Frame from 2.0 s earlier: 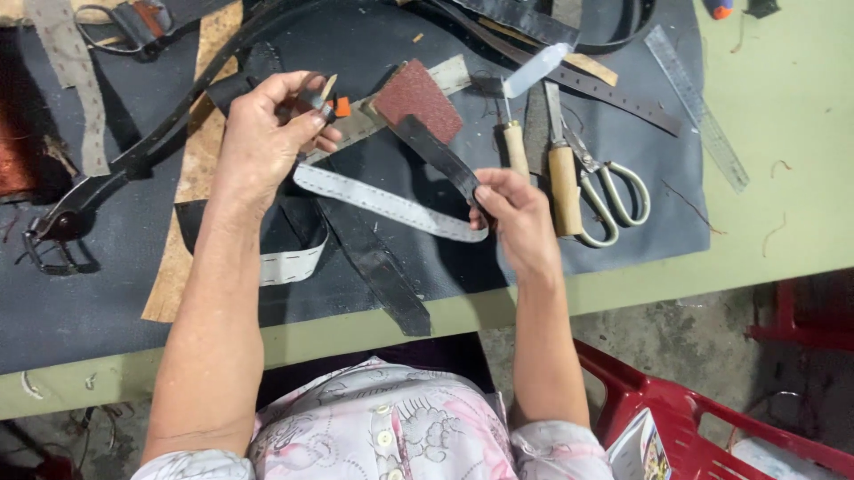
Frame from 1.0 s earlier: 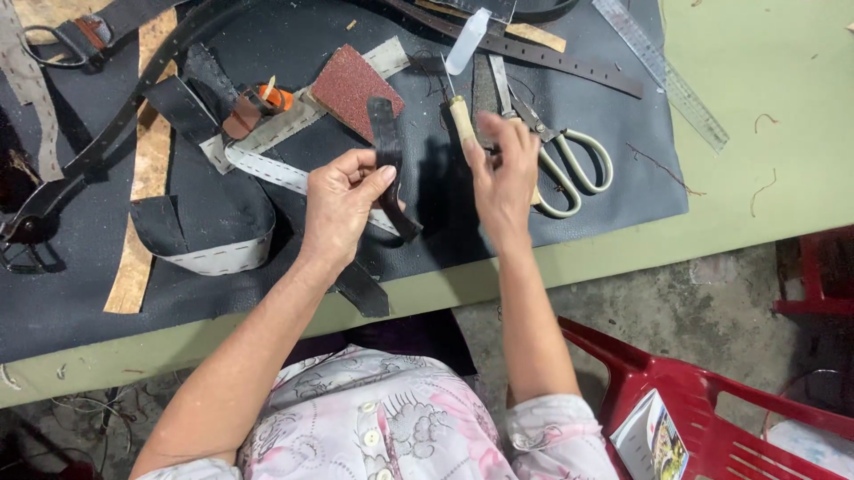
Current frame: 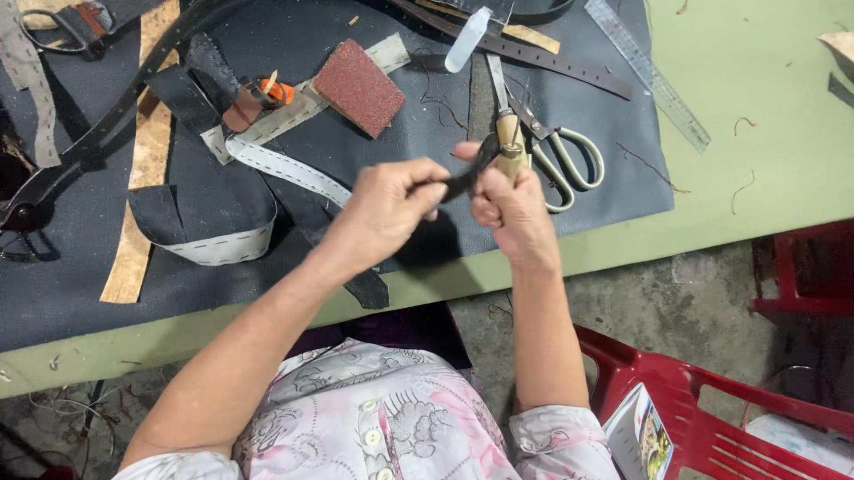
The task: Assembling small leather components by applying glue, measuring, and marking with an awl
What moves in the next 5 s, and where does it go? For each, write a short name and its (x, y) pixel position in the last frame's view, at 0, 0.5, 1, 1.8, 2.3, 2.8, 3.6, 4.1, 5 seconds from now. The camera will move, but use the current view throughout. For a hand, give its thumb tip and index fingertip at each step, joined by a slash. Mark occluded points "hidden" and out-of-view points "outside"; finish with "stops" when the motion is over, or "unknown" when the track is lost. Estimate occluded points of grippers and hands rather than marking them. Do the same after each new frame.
black leather strap with white stitched underside and buckle: (327, 188) (325, 181) (277, 219) (277, 223) stops
awl with short wooden handle: (507, 163) (516, 154) (471, 168) (454, 219) (453, 216) (453, 215) (441, 221) (445, 223) (435, 210)
left hand: (441, 189)/(457, 187) (303, 193)/(305, 189) (399, 187)/(391, 176) (389, 185)/(397, 175) (394, 189)/(396, 174) (391, 184)/(392, 182) (391, 177)/(393, 181) (390, 180)/(395, 177) (384, 179)/(391, 185)
right hand: (473, 178)/(465, 154) (476, 151)/(492, 165) (447, 169)/(469, 150) (448, 226)/(444, 205) (449, 222)/(441, 202) (448, 222)/(441, 201) (440, 227)/(433, 209) (440, 233)/(433, 210) (433, 219)/(424, 204)

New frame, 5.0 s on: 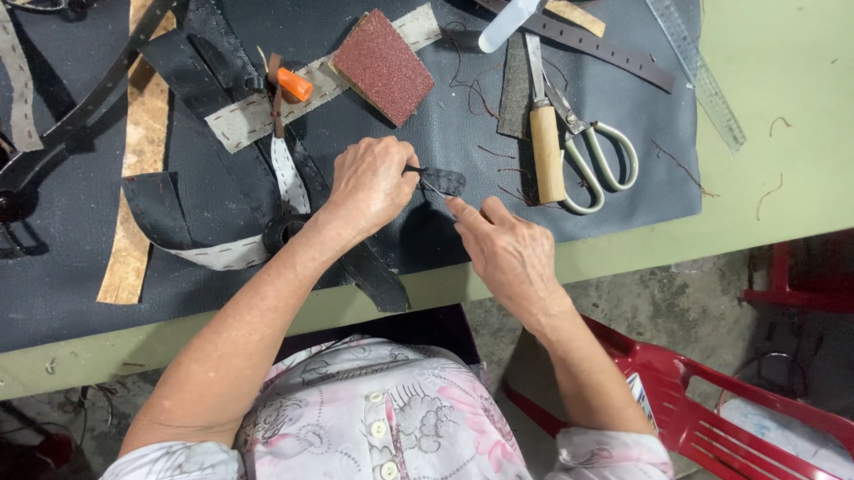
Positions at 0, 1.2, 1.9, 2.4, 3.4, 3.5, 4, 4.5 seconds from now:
black leather strap with white stitched underside and buckle: (286, 220) (287, 208) (334, 186) (335, 192) (288, 170) stops
awl with short wooden handle: (462, 213) (442, 184) hidden hidden hidden (439, 122) stops
left hand: (405, 173)/(412, 179) (391, 150)/(397, 147) (385, 89)/(396, 88) (387, 90)/(391, 87) (391, 91)/(399, 85) (391, 89)/(403, 79) (395, 89)/(401, 82) (392, 82)/(396, 67)
right hand: (460, 224)/(450, 206) (437, 183)/(413, 158) (434, 127)/(414, 92) (432, 107)/(419, 102) (422, 119)/(404, 91) (437, 116)/(412, 98) (438, 118)/(413, 87) (430, 120)/(405, 81)

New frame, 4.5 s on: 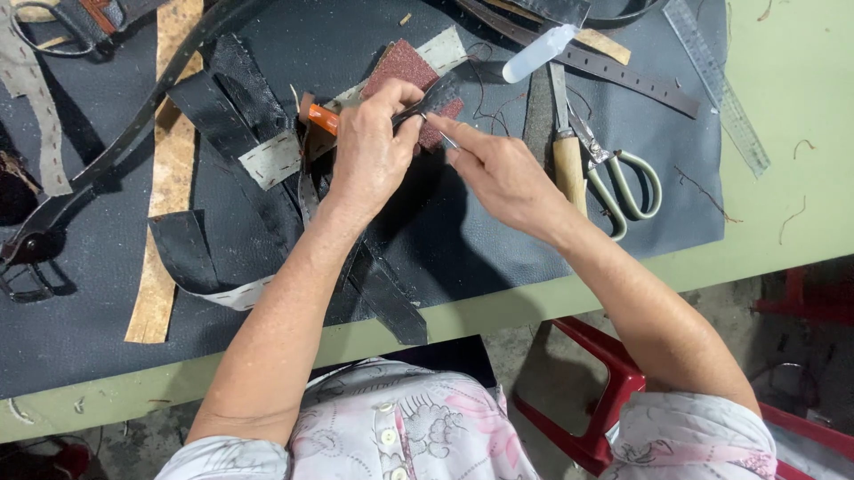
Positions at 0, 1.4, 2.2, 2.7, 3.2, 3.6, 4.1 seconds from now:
black leather strap with white stitched underside and buckle: (312, 207) (310, 205) (354, 201) (359, 221) (359, 221) (359, 221) (311, 209)
awl with short wooden handle: (462, 153) (477, 157) (489, 110) (473, 156) (458, 147) (458, 148) (461, 138)
left hand: (417, 117)/(421, 103) (406, 109)/(412, 110) (415, 125)/(414, 126) (408, 118)/(414, 119) stops
right hand: (454, 156)/(430, 116) (468, 141)/(446, 106) (468, 98)/(460, 75) (473, 166)/(460, 126) (462, 163)/(444, 123) (459, 162)/(442, 124) (464, 146)/(436, 115)

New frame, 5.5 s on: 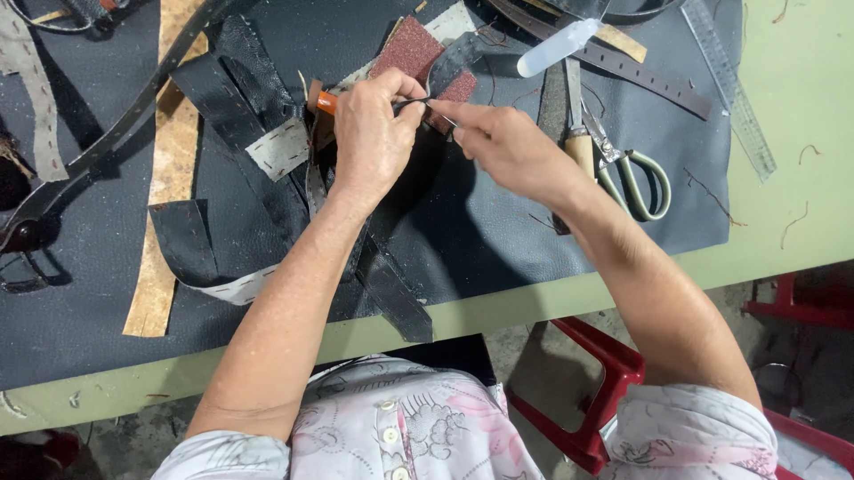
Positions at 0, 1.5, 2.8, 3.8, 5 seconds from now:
black leather strap with white stitched underside and buckle: (318, 197) (362, 219) (318, 176) (320, 201) (413, 228)
awl with short wooden handle: (467, 136) (459, 136) hidden (463, 141) (546, 210)
left hand: (421, 105)/(423, 102) (407, 103)/(416, 103) (406, 91)/(404, 95) (418, 88)/(415, 90) (297, 129)/(267, 129)
right hand: (461, 131)/(430, 102) (460, 132)/(435, 92) (457, 119)/(416, 88) (455, 141)/(438, 96) (673, 79)/(659, 91)

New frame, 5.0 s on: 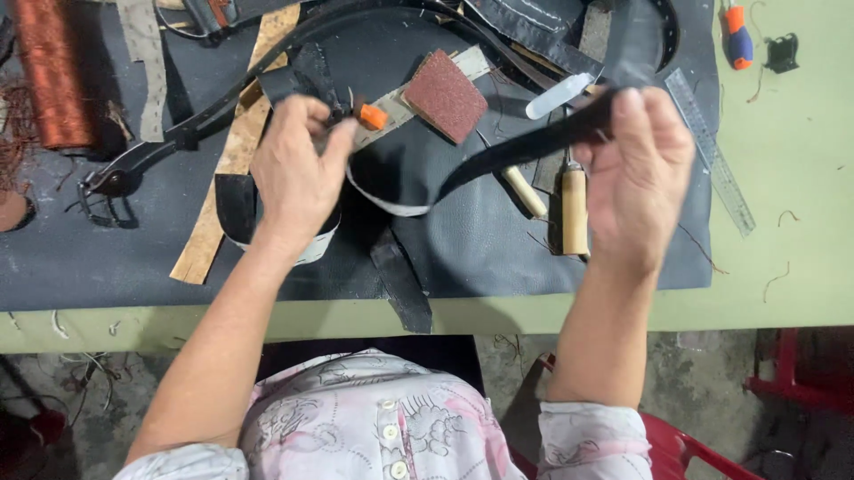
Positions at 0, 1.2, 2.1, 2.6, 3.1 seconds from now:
black leather strap with white stitched underside and buckle: (430, 203) (439, 182) (433, 188) (445, 186) (444, 180)
left hand: (350, 121)/(326, 120) (435, 90)/(435, 43) (429, 130)/(440, 88) (427, 129)/(435, 89) (430, 137)/(442, 94)
right hand: (629, 99)/(619, 105) (514, 95)/(510, 78) (472, 110)/(451, 101) (490, 98)/(480, 106) (514, 95)/(511, 89)

